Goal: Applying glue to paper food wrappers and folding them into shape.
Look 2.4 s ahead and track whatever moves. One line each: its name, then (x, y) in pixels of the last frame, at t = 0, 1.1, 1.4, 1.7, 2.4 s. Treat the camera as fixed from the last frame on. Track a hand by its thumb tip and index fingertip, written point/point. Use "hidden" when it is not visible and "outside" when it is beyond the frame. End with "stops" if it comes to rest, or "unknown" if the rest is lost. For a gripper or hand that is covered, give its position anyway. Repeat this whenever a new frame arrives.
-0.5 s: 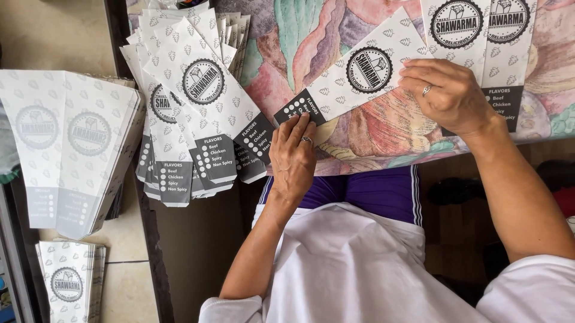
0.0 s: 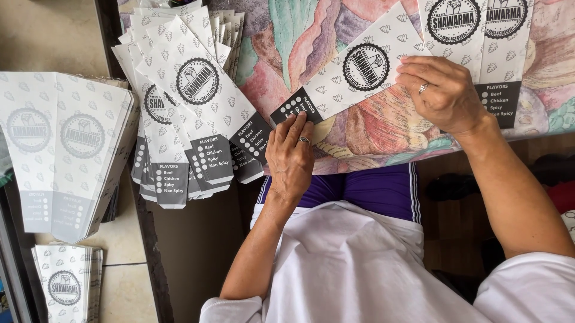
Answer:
left hand: (302, 133)/(309, 124) (325, 109)/(309, 81) (325, 110)/(301, 81) (315, 120)/(290, 96) (299, 128)/(311, 109)
right hand: (402, 73)/(398, 80) (356, 107)/(358, 37) (352, 72)/(383, 14) (333, 111)/(333, 55) (353, 91)/(371, 56)

